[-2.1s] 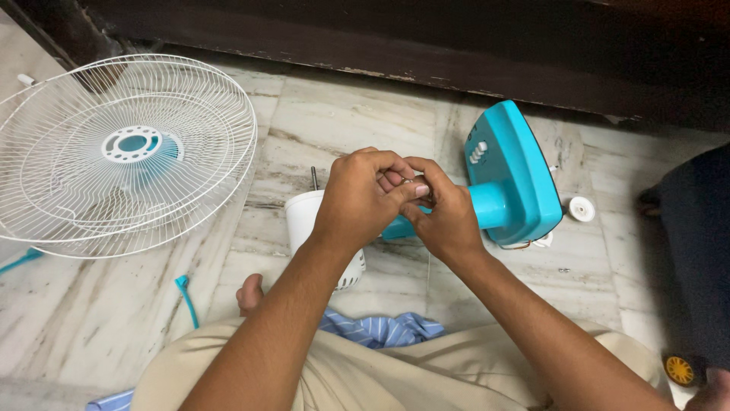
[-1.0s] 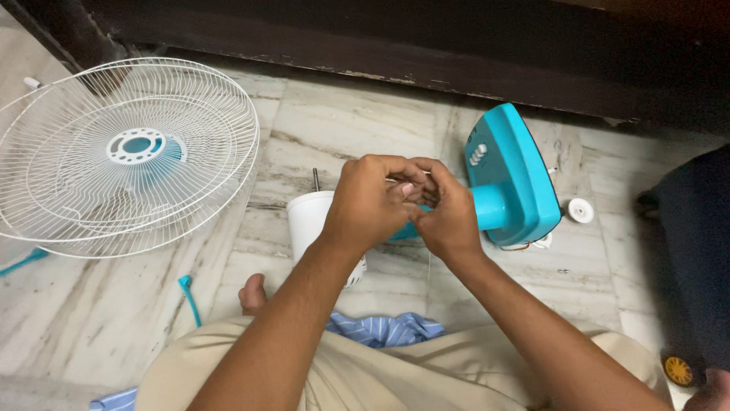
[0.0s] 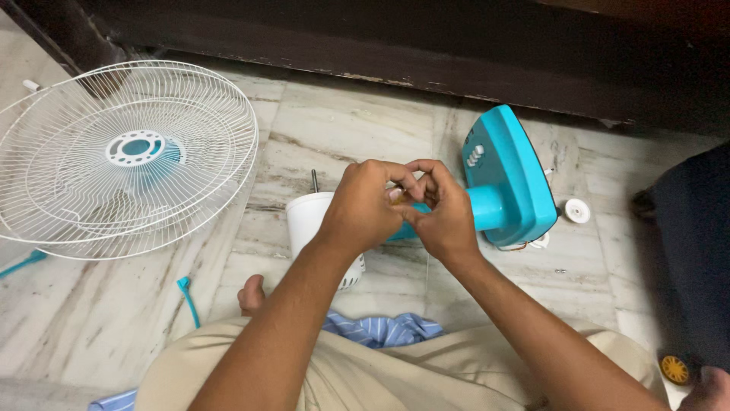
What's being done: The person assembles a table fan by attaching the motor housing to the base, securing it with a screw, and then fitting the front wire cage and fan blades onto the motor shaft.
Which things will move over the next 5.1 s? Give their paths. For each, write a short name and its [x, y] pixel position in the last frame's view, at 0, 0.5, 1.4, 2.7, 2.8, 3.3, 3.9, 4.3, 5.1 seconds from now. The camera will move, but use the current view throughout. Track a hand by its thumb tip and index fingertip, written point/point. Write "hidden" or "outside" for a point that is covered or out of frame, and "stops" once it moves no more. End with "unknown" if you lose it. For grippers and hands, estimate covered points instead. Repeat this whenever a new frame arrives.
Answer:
turquoise table fan body with white motor: [474, 209] [474, 209] [474, 209] [460, 213] [462, 213] [465, 201] [468, 173] [468, 184] [486, 191]
yellow screwdriver: hidden [454, 181] [591, 181] [561, 190] [560, 192] [570, 184] [563, 200] [549, 222] [510, 235]
left hand: [402, 203]/[415, 194] [396, 182]/[402, 172] [365, 193]/[354, 171] [345, 197]/[334, 203] [345, 198]/[331, 205] [345, 183]/[318, 190] [360, 184]/[297, 144] [367, 202]/[308, 144] [366, 192]/[291, 151]
right hand: [397, 208]/[407, 166] [432, 186]/[437, 170] [548, 167]/[541, 174] [498, 195]/[544, 181] [498, 190]/[542, 185] [514, 191]/[552, 189] [502, 192]/[522, 187] [492, 215]/[518, 215] [471, 241]/[497, 225]

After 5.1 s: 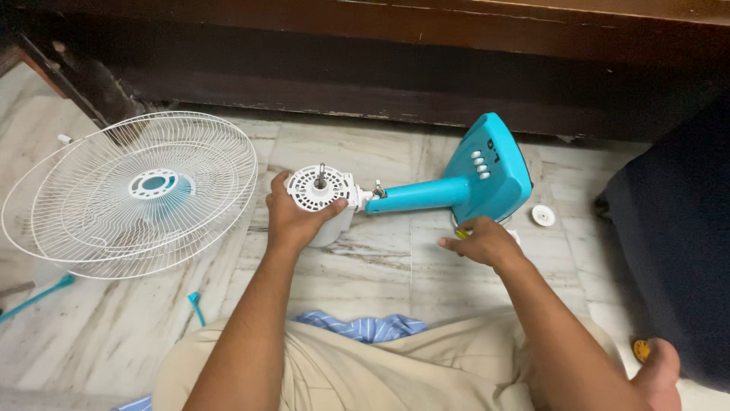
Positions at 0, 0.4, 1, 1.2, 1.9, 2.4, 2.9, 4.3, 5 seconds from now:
turquoise table fan body with white motor: [429, 194] [415, 201] stops
yellow screwdriver: [462, 233] [436, 226] [366, 259] [373, 259] [388, 280] stops
white wire rear guard with open hub: [153, 184] [153, 184] [153, 184] [153, 184] [153, 184] [153, 184] [159, 188] [361, 136] [339, 165]
left hand: [345, 205]/[283, 174] [324, 195]/[265, 170] [253, 189]/[229, 186] [262, 192]/[241, 189] [242, 174]/[220, 178] [201, 208]/[209, 226] [204, 222]/[198, 229] [392, 229]/[381, 214] [164, 159]/[223, 165]
right hand: [441, 246]/[464, 232] [404, 236]/[424, 217] [382, 273]/[367, 257] [387, 266]/[380, 258] [388, 253]/[396, 233] [385, 244]/[394, 226] [384, 243]/[392, 227] [482, 186]/[468, 173] [484, 191]/[477, 146]

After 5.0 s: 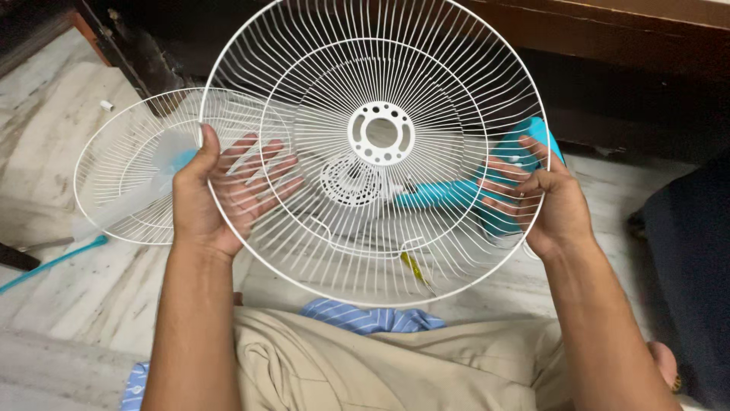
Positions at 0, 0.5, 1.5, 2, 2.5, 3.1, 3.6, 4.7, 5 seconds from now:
white wire rear guard with open hub: [381, 134] [380, 145] [382, 140] [378, 146] [369, 136] [351, 169] [352, 154] [346, 174] [346, 171]
left hand: [200, 124]/[256, 138] [151, 131]/[259, 144] [180, 138]/[246, 135] [148, 154]/[245, 118] [217, 158]/[214, 112] [208, 130]/[208, 124] [222, 152]/[208, 100] [224, 174]/[209, 140] [227, 161]/[215, 137]
right hand: [523, 188]/[519, 139] [522, 176]/[513, 140] [567, 136]/[531, 143] [521, 159]/[491, 164] [526, 163]/[496, 174] [492, 179]/[494, 170] [494, 177]/[495, 168] [474, 190]/[477, 179] [472, 190]/[477, 179]

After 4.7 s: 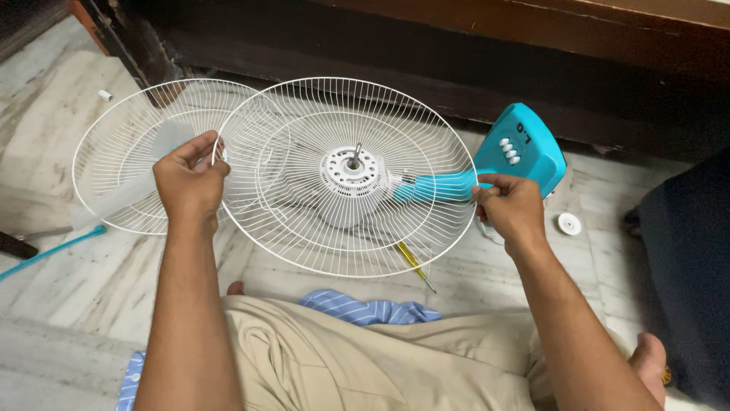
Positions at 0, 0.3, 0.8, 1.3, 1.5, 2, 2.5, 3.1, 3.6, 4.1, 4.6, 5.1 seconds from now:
left hand: [227, 169]/[213, 136] [230, 157]/[219, 133] [233, 154]/[221, 138] [231, 166]/[229, 132] [228, 177]/[232, 136] [239, 173]/[247, 142] [227, 179]/[245, 146] [225, 167]/[227, 139] [226, 175]/[225, 139] [225, 183]/[221, 147] [226, 184]/[220, 149] [238, 188]/[220, 155]
right hand: [474, 189]/[477, 179] [473, 189]/[477, 179] [469, 202]/[477, 192] [473, 203]/[482, 195] [478, 193]/[485, 181] [477, 192]/[480, 181] [472, 190]/[480, 180] [468, 190]/[477, 179] [468, 189]/[475, 181] [469, 188]/[476, 179] [472, 187]/[479, 178] [472, 179]/[478, 171]

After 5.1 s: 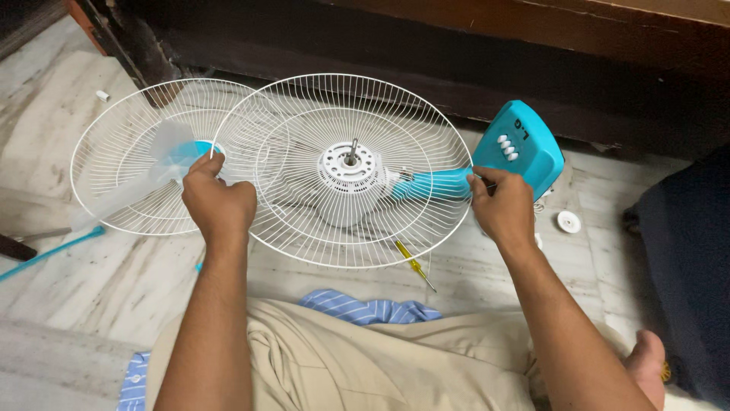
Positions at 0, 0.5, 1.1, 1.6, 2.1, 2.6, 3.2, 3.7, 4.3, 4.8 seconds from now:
white plastic lock ring nut: [537, 241] [537, 241] [537, 241] [537, 241] [537, 241] [537, 241] hidden hidden [492, 151] [388, 128]
left hand: [234, 187]/[215, 154] [222, 184]/[226, 148] [227, 181]/[225, 130] [228, 172]/[226, 127] [298, 153]/[299, 123] [526, 212]/[552, 180] [551, 245]/[555, 236] [566, 244]/[566, 235] [461, 176]/[489, 133] [372, 151]/[388, 108]
right hand: [470, 177]/[476, 169] [469, 194]/[481, 178] [458, 209]/[468, 213] [453, 206]/[466, 213] [472, 192]/[481, 189] [585, 166]/[588, 160] [590, 194]/[590, 204] [599, 186]/[603, 193] [582, 147]/[580, 146] [408, 189]/[409, 159]

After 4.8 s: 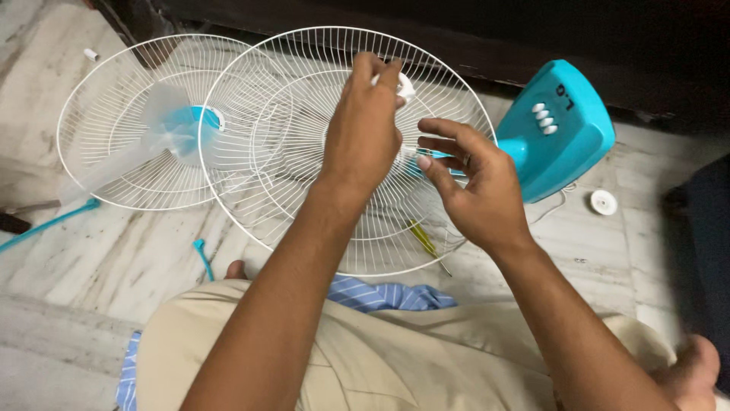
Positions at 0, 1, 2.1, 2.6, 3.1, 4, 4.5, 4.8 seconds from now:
white plastic lock ring nut: [398, 88] [395, 81] [361, 129] [371, 101] [354, 134] stops
left hand: [379, 116]/[397, 63] [382, 100]/[391, 60] [355, 135]/[371, 115] [369, 119]/[374, 89] [358, 146]/[354, 120] [360, 155]/[358, 127] [358, 158]/[359, 116] [370, 160]/[359, 113]
right hand: [420, 162]/[422, 125] [417, 175]/[418, 135] [421, 177]/[423, 143] [421, 180]/[422, 143] [422, 179]/[419, 147] [419, 182]/[416, 151] stops

